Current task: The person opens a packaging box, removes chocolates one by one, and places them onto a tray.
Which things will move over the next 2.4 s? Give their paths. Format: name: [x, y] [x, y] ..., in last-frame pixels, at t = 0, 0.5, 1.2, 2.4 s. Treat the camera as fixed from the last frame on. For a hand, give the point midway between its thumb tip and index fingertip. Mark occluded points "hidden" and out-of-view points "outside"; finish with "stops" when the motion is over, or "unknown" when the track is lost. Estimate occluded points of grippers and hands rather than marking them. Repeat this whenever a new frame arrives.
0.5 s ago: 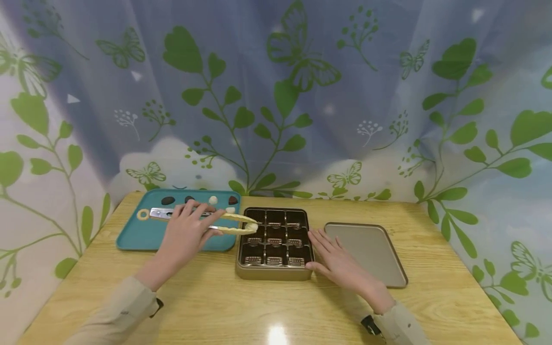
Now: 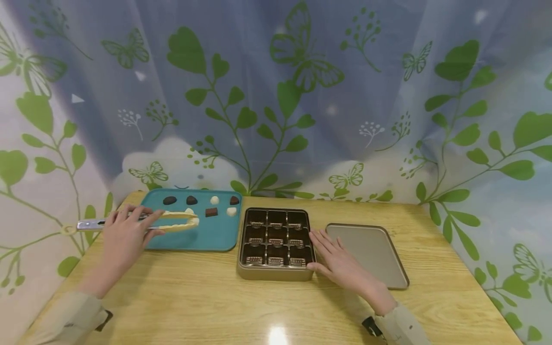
metal tongs with yellow tips: [134, 223] [104, 225] [114, 232] [164, 269]
white oval chocolate: [193, 221] [161, 226] stops
left hand: [172, 218] [143, 222] [150, 223] [187, 262]

